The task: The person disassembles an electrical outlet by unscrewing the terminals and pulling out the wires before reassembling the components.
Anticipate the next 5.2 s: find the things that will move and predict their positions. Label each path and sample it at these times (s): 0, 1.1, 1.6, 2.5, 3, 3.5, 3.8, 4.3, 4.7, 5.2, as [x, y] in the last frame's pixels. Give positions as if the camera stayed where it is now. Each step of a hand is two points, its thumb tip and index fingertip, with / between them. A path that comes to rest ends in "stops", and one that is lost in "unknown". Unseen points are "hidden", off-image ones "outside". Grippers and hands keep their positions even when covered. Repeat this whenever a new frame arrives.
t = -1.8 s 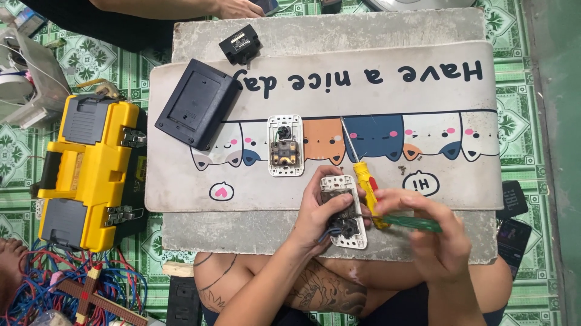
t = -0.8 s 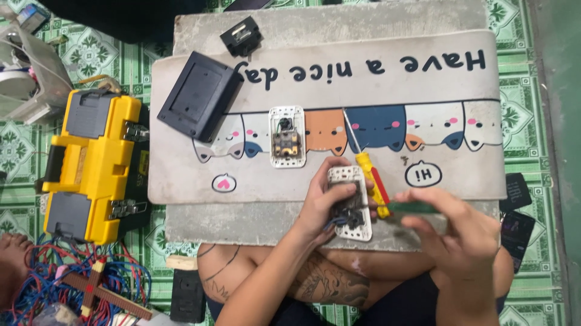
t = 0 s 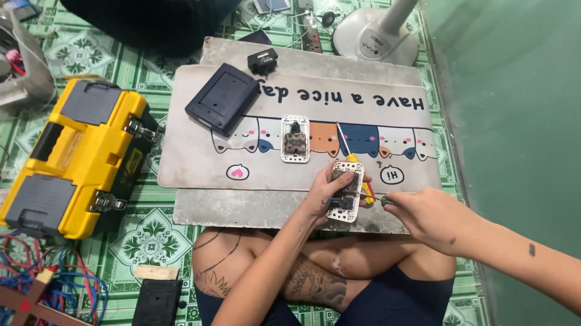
white electrical outlet with blue wire: [345, 192] [333, 172] [342, 175] [346, 176] [351, 177] [356, 174] [354, 175] [353, 179] [355, 181] [356, 189]
green-handled screwdriver: [382, 199] [401, 163] [392, 162] [399, 153] [406, 163] [424, 166] [420, 179] [403, 187] [397, 197] [398, 204]
left hand: [353, 174]/[354, 170] [328, 161]/[324, 145] [333, 161]/[336, 153] [334, 162]/[333, 153] [339, 174]/[333, 152] [347, 164]/[344, 152] [346, 163]/[344, 156] [353, 168]/[347, 160] [356, 167]/[353, 161] [354, 166]/[354, 172]
right hand: [387, 211]/[398, 211] [390, 163]/[389, 157] [379, 158]/[380, 154] [385, 147]/[387, 146] [389, 151]/[391, 146] [400, 157]/[404, 154] [392, 174]/[393, 171] [382, 172]/[379, 174] [381, 184]/[379, 181] [384, 188]/[380, 188]

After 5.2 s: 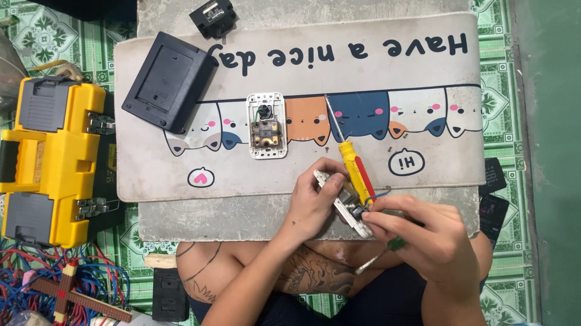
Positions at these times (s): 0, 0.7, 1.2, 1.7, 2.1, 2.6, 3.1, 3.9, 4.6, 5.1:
white electrical outlet with blue wire: [344, 205] [342, 209] [343, 210] [353, 203] [361, 199] [363, 215] [351, 202] [363, 214] stops
green-handled screwdriver: [393, 245] [395, 241] [398, 231] [405, 206] [422, 194] [422, 203] [463, 174] [444, 233] [439, 230] [448, 229]
left hand: [340, 174]/[345, 176] [342, 179]/[347, 178] [341, 182]/[347, 176] [344, 200]/[351, 163] [371, 218]/[366, 171] [378, 244]/[370, 180] [360, 222]/[372, 179] [364, 231]/[378, 200] stops
right hand: [376, 218]/[369, 218] [365, 232]/[371, 221] [363, 228]/[371, 224] [370, 213]/[377, 206] [384, 204]/[392, 201] [384, 213]/[393, 209] [463, 184]/[481, 159] [453, 245]/[473, 229] [444, 242]/[463, 226] [460, 240]/[479, 226]

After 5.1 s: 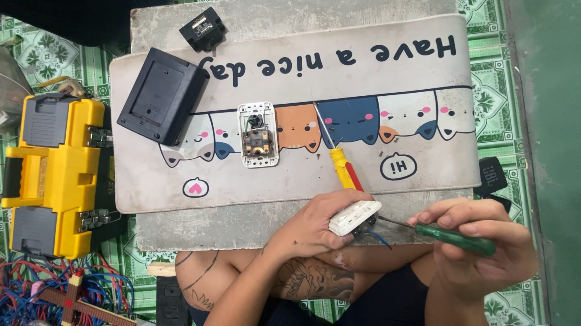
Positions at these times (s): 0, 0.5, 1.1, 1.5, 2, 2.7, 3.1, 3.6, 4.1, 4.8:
white electrical outlet with blue wire: [355, 219] [355, 219] [357, 220] [356, 218] [344, 219] [353, 224] [351, 222] [352, 223] [349, 231] [345, 228]
green-handled screwdriver: [436, 234] [431, 235] [428, 235] [420, 236] [397, 239] [418, 246] [417, 245] [415, 242] [423, 249] hidden
left hand: [355, 235]/[372, 204] [356, 236]/[372, 204] [351, 240]/[372, 204] [355, 236]/[372, 203] [343, 233]/[368, 206] [362, 240]/[374, 212] [355, 236]/[373, 210] [358, 237]/[374, 212] [336, 256]/[377, 215] [336, 254]/[372, 207]
right hand: [447, 245]/[468, 231] [439, 249]/[460, 232] [433, 248]/[480, 240] [417, 253]/[441, 249] [391, 277]/[401, 248] [432, 259]/[445, 250] [442, 287]/[442, 264] [450, 272]/[449, 251] [452, 261]/[465, 250] [378, 233]/[375, 227]

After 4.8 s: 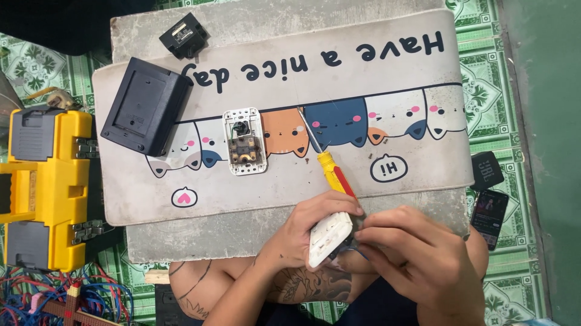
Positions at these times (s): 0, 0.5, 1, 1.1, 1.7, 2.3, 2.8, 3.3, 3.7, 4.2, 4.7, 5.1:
white electrical outlet with blue wire: [330, 239] [329, 237] [338, 232] [339, 228] [337, 220] [337, 220] [333, 227] [334, 230] [334, 223] stops
green-handled screwdriver: hidden hidden hidden hidden hidden hidden hidden [438, 243] [411, 255] stops
left hand: [320, 268]/[359, 215] [327, 261]/[358, 218] [330, 255]/[359, 213] [343, 242]/[360, 210] [330, 236]/[360, 207] [332, 235]/[360, 206] [327, 243]/[358, 214] [331, 247]/[359, 215] [331, 239]/[358, 208] [332, 238]/[358, 207] [338, 241]/[357, 210] [335, 242]/[358, 209]
right hand: [364, 243]/[361, 237] [356, 240]/[353, 230] [361, 233]/[361, 221] [361, 228]/[361, 216] [360, 223]/[354, 215] [354, 225]/[354, 216] [359, 233]/[349, 222] [437, 251]/[453, 225] [435, 285]/[464, 269] [430, 283]/[454, 262] [425, 280]/[448, 265] [419, 287]/[448, 267]

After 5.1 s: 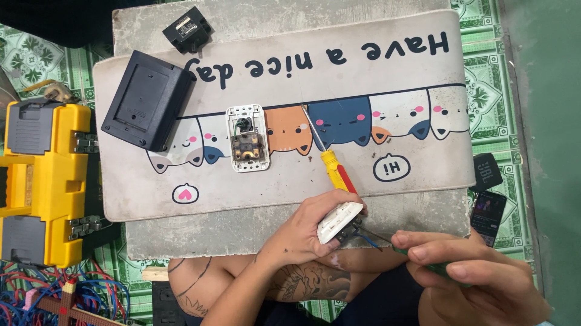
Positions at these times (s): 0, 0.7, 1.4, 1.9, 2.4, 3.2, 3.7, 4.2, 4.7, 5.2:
white electrical outlet with blue wire: [340, 223] [343, 223] [345, 224] [345, 224] [345, 224] [347, 224] [348, 228] [335, 248] [316, 271] [292, 274]
green-handled screwdriver: [412, 254] [413, 253] [417, 251] [415, 254] [410, 249] [396, 246] [431, 243] [416, 279] [388, 293] [374, 295]
left hand: [340, 239]/[362, 208] [347, 239]/[361, 209] [350, 241]/[363, 208] [350, 242]/[363, 210] [351, 242]/[363, 207] [352, 238]/[364, 208] [343, 247]/[357, 204] [326, 246]/[346, 229] [306, 304]/[315, 243] [285, 292]/[294, 251]
right hand: [423, 286]/[454, 265] [422, 285]/[451, 255] [417, 284]/[442, 243] [422, 279]/[440, 242] [439, 264]/[433, 257] [417, 283]/[425, 257] [438, 246]/[466, 232] [427, 292]/[423, 274] [395, 304]/[377, 275] [379, 306]/[355, 279]

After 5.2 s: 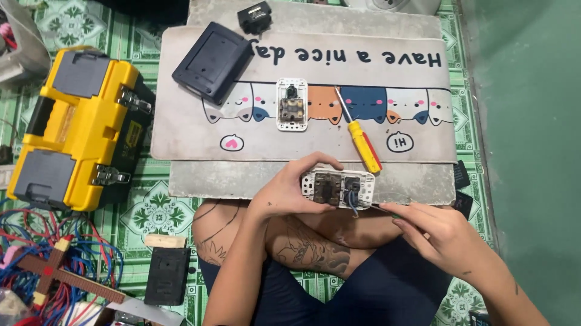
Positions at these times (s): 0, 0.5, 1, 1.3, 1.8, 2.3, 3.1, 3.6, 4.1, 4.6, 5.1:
left hand: [330, 205]/[341, 170] [330, 206]/[340, 172] [330, 205]/[340, 173] [330, 203]/[340, 171] [331, 201]/[338, 169] [333, 201]/[338, 168] [330, 203]/[339, 173] [342, 215]/[347, 177] stops
right hand: [399, 224]/[382, 203] [405, 226]/[387, 210] [404, 225]/[387, 211] [404, 223]/[387, 211] [405, 223]/[387, 210] [405, 222]/[387, 209] [404, 224]/[386, 216] [403, 233]/[388, 216] stops

